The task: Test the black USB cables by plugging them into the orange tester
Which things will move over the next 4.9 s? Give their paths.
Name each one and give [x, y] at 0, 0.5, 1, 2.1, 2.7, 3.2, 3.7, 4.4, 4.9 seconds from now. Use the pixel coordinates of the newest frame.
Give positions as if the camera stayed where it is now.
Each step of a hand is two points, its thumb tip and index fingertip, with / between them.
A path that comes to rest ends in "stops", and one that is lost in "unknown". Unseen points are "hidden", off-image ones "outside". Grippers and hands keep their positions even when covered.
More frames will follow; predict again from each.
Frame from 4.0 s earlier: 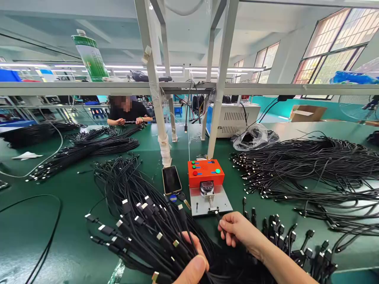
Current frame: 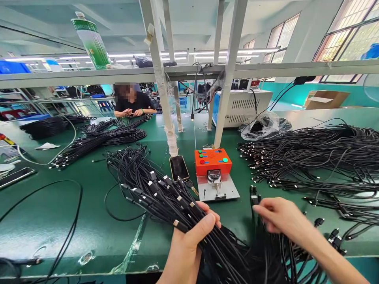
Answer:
bundle of black USB cables: [176, 209] [180, 205] [171, 211] [173, 202] [171, 201] [171, 201] [176, 201] [168, 212] [167, 212]
black USB cable: hidden hidden [294, 230] [229, 217] [227, 216] [226, 216] hidden hidden hidden
black USB cable: hidden hidden hidden hidden hidden hidden hidden [268, 180] [228, 215]
left hand: [211, 213]/[206, 207] [213, 208]/[208, 202] [201, 214]/[197, 206] [201, 205]/[195, 198] [201, 205]/[196, 197] [200, 206]/[196, 199] [221, 218]/[213, 198] [209, 228]/[204, 210] unknown

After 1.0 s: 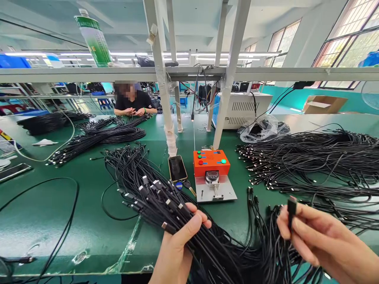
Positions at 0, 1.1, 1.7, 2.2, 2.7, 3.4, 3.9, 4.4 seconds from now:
bundle of black USB cables: [169, 211] [171, 202] [169, 201] [169, 201] [174, 202] [166, 212] [164, 212] [163, 213]
black USB cable: [290, 233] [226, 219] [224, 218] [223, 217] hidden hidden hidden hidden
black USB cable: hidden hidden hidden hidden hidden [265, 183] [226, 217] [225, 218]
left hand: [198, 214]/[195, 207] [198, 206]/[193, 198] [198, 206]/[193, 198] [198, 207]/[194, 199] [218, 219]/[210, 199] [206, 229]/[201, 211] unknown
right hand: [282, 213]/[272, 217] [218, 203]/[222, 211] [217, 202]/[221, 209] [217, 201]/[220, 209] [225, 200]/[226, 211] [265, 165]/[255, 159] [221, 205]/[222, 215] [219, 203]/[220, 212]

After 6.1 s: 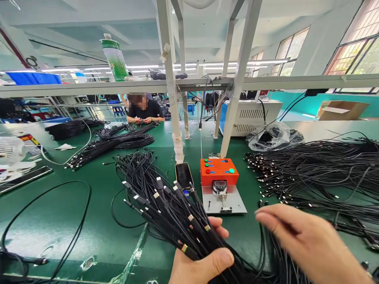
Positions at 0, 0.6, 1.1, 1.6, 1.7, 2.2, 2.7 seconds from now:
bundle of black USB cables: [178, 219] [169, 222] [172, 220] [175, 222] [171, 220] [167, 220] [182, 210]
black USB cable: hidden [262, 224] [240, 238] [243, 239] [238, 236] [240, 236] hidden
left hand: [229, 254]/[217, 224] [201, 231]/[200, 230] [200, 229]/[205, 228] [200, 229]/[203, 216] [204, 231]/[201, 219] [200, 227]/[202, 218] [235, 229]/[230, 231]
right hand: [265, 222]/[266, 223] [259, 204]/[255, 209] [226, 218]/[227, 229] [226, 215]/[226, 225] [226, 216]/[227, 226] [225, 220]/[227, 233] [264, 218]/[259, 218]

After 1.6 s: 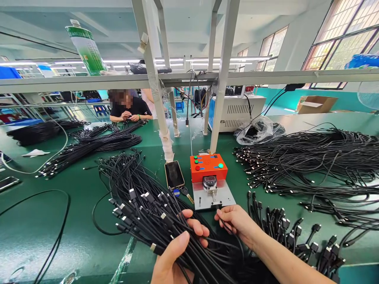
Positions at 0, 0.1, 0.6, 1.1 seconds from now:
bundle of black USB cables: [159, 225] [155, 224] [151, 224] [166, 212]
left hand: [186, 229]/[189, 215] [190, 230]/[188, 218] [185, 227]/[189, 217] [220, 225]/[215, 226]
right hand: [215, 210]/[216, 220] [215, 210]/[216, 221] [214, 215]/[216, 227] [248, 210]/[244, 209]

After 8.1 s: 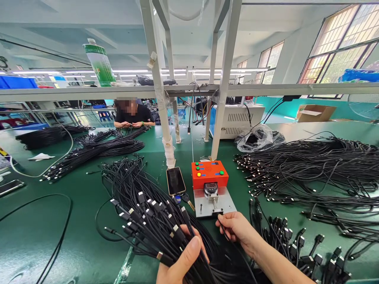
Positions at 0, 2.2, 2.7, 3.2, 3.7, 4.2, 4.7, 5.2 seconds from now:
black USB cable: hidden [245, 221] [223, 239] stops
right hand: [218, 215]/[217, 226] [238, 201]/[239, 210] [218, 220]/[221, 228] [217, 216]/[220, 225] stops

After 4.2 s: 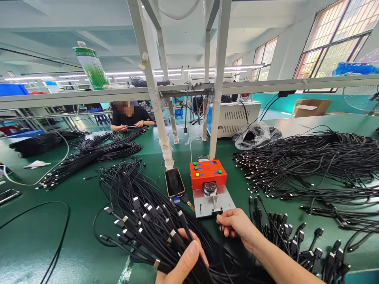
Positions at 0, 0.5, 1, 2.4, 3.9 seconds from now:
right hand: [216, 216]/[220, 223] [216, 216]/[218, 224] [216, 216]/[219, 224] [216, 216]/[219, 223] [223, 224]/[226, 227]

